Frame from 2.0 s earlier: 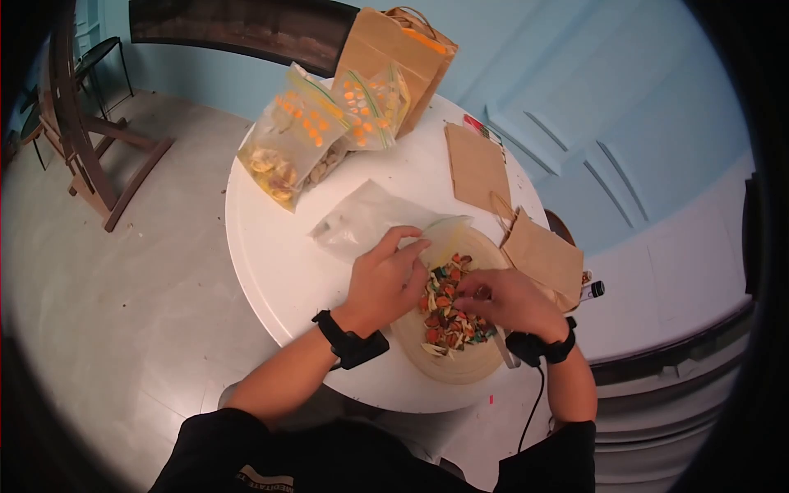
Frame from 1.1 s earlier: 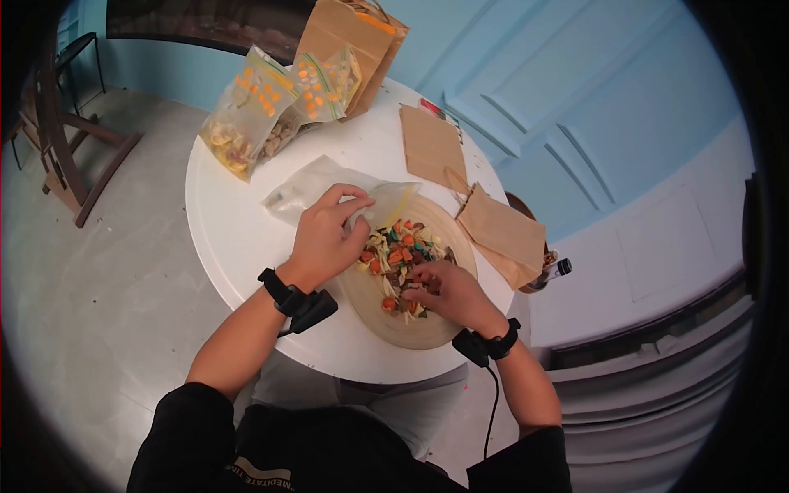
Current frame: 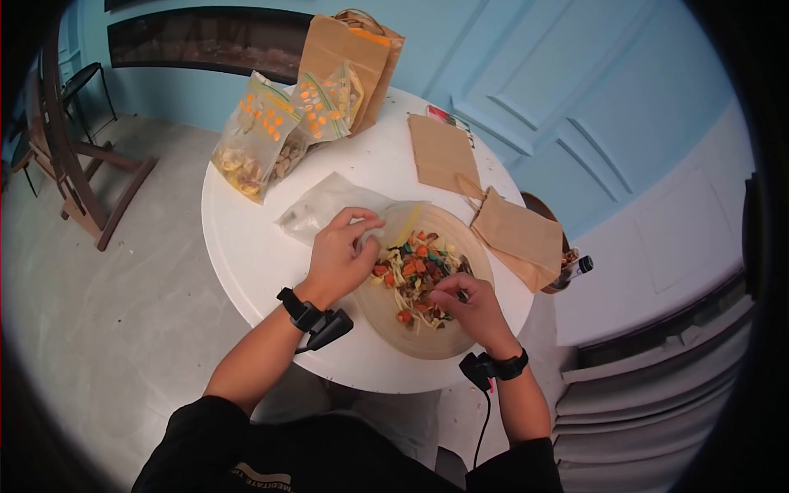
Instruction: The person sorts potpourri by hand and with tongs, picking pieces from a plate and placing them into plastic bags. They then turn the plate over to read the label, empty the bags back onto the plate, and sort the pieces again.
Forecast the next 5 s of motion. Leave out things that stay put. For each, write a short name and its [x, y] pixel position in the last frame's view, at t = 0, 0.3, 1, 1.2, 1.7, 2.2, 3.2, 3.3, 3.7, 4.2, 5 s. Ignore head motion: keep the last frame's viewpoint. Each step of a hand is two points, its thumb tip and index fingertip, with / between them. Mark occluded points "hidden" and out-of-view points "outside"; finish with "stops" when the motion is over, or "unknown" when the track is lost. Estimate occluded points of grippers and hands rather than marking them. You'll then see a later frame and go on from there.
clear zip bag with yellow-green seal: [343, 207] [347, 205] [362, 204] [362, 203] [357, 200] [350, 197] [355, 194] [356, 195] [359, 196] [355, 195] [312, 191]
metal tongs: hidden hidden [490, 269] [506, 266] [487, 254] [488, 265] [491, 272] stops
left hand: [370, 240]/[383, 223] [371, 241]/[383, 224] [365, 235]/[379, 219] [365, 235]/[378, 219] [360, 229]/[369, 214] [358, 228]/[371, 212] [355, 228]/[372, 219] [354, 228]/[373, 219] [350, 223]/[365, 214] [349, 225]/[367, 216] [356, 227]/[367, 214]
right hand: [434, 295]/[435, 293] [445, 289]/[454, 284] [495, 297]/[501, 284] [507, 288]/[509, 278] [487, 281]/[492, 270] [488, 286]/[495, 279] [404, 270]/[395, 257] [413, 259]/[405, 252] [424, 254]/[417, 243] [403, 265]/[406, 262] [365, 83]/[368, 92]

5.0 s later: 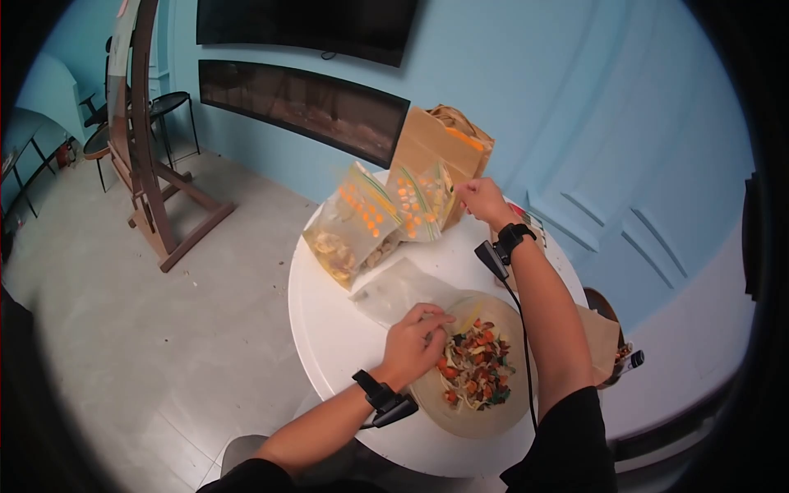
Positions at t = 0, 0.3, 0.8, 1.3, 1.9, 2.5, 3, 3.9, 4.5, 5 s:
clear zip bag with yellow-green seal: [404, 291] [402, 293] [431, 297] [441, 299] [448, 301] [452, 304] [451, 305] [453, 305] [456, 305] [464, 311]
right hand: [458, 187]/[459, 195] [483, 219]/[484, 226] [483, 385]/[484, 367] [505, 340]/[500, 329] [514, 342]/[502, 322] [517, 342]/[509, 322] [519, 350]/[510, 327] [526, 346]/[523, 325] [525, 339]/[519, 333] [513, 343]/[508, 339]

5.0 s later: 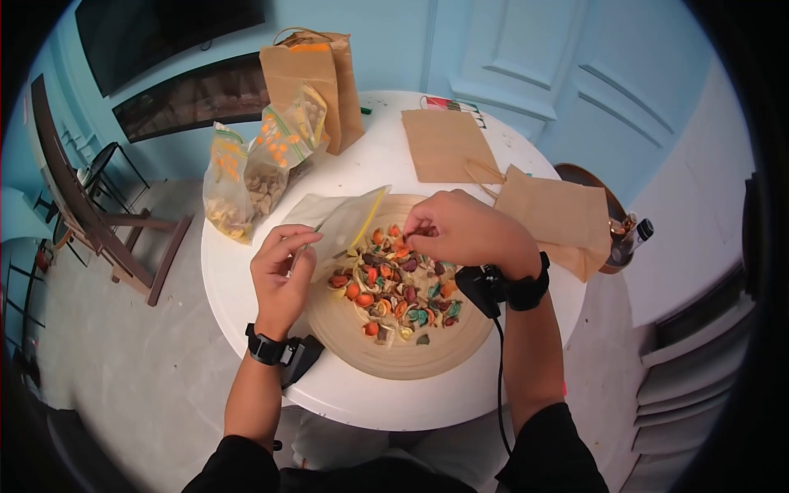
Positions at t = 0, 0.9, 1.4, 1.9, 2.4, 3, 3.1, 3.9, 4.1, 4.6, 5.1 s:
clear zip bag with yellow-green seal: [333, 221] [333, 225] [337, 226] [324, 226] [333, 226] [304, 222] [297, 224] [294, 225] [295, 226] [284, 229] [286, 222]
colorful potpourri pieces: [394, 286] [381, 293] [394, 295] [374, 228] [376, 286] [376, 286] [376, 286] [419, 271] [411, 252] [354, 215] [401, 280]
left hand: [309, 252]/[319, 235] [301, 251]/[312, 232] [314, 258]/[327, 238] [327, 270]/[340, 243] [313, 263]/[325, 231] [304, 257]/[323, 233] [301, 256]/[319, 233] [314, 257]/[330, 236] [318, 258]/[330, 235] [322, 263]/[329, 228] [306, 245]/[304, 215]
right hand: [416, 242]/[414, 239] [396, 304]/[373, 264] [410, 263]/[402, 248] [373, 243]/[365, 221] [374, 228]/[363, 204] [372, 327]/[368, 272] [357, 338]/[347, 285] [428, 269]/[417, 248] [406, 260]/[406, 243] [339, 212]/[353, 194] [428, 299]/[451, 254]

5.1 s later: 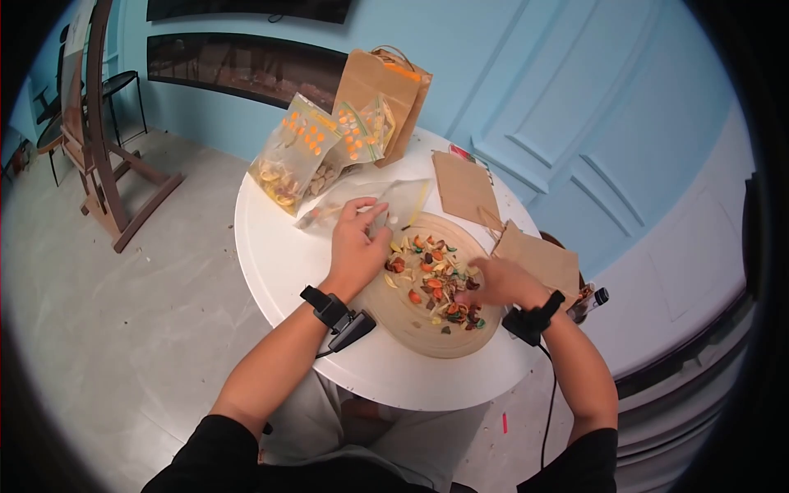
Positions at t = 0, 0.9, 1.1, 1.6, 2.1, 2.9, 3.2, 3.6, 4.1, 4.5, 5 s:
colorful potpourri pieces: [434, 281] [422, 270] [418, 268] [451, 257] [418, 216] [424, 273] [424, 273] [430, 278] [431, 289] [439, 286] [437, 220]
left hand: [381, 229]/[384, 205] [387, 236]/[393, 215] [387, 236]/[393, 216] [391, 241]/[398, 221] [391, 236]/[391, 209] [382, 223]/[377, 192] [386, 227]/[384, 197] [384, 228]/[388, 199] [388, 230]/[387, 201] [391, 235]/[396, 208] [396, 243]/[402, 213]
right hand: [458, 297]/[475, 269] [428, 268]/[435, 245] [406, 293]/[412, 256] [445, 251]/[442, 243] [412, 205]/[411, 198] [439, 208]/[434, 213] [384, 293]/[386, 257] [426, 278]/[428, 255] [426, 319]/[420, 279] [441, 292]/[434, 283] [436, 228]/[431, 216]

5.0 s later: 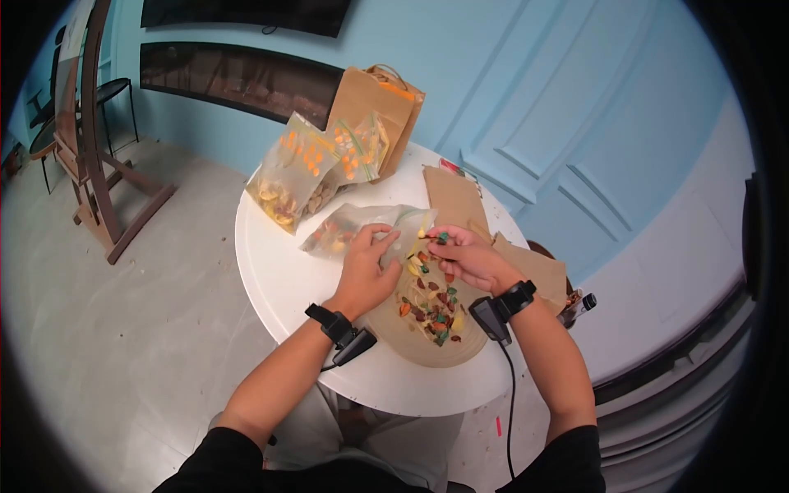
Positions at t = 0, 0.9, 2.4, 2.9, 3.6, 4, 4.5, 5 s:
colorful potpourri pieces: [435, 246] [434, 276] [434, 276] [434, 276] [443, 292] [450, 281] [450, 268] [444, 285]
right hand: [431, 247]/[426, 236] [452, 308]/[464, 294] [423, 268]/[432, 251] [414, 309]/[416, 283] [436, 297]/[434, 297] [446, 285]/[441, 290] [450, 276]/[439, 270] [449, 281]/[440, 272]

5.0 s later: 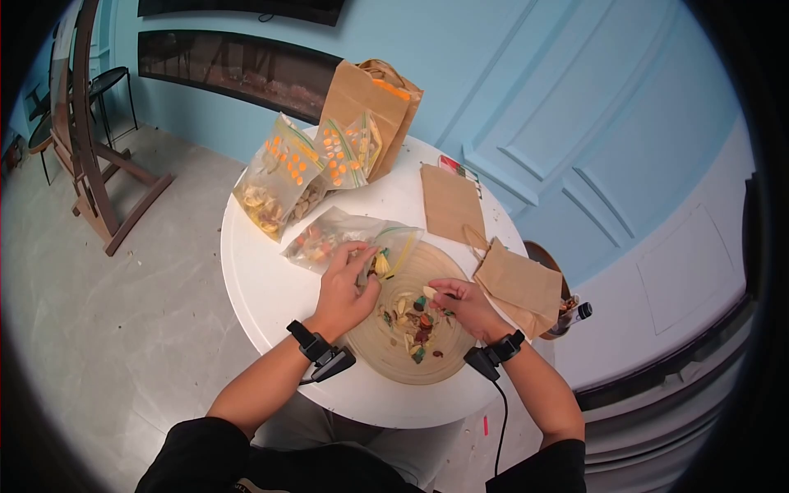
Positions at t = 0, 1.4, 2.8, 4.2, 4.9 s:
clear zip bag with yellow-green seal: [350, 240] [334, 236] [332, 230] [342, 237] [340, 241]
colorful potpourri pieces: [425, 308] [413, 318] stops
left hand: [373, 279]/[375, 249] [371, 277]/[373, 246] [307, 254]/[300, 230] [361, 270]/[374, 256] [368, 287]/[376, 255]
right hand: [435, 297]/[428, 285] [404, 169]/[405, 163] [352, 220]/[349, 217] [410, 346]/[418, 292] [419, 300]/[413, 297]

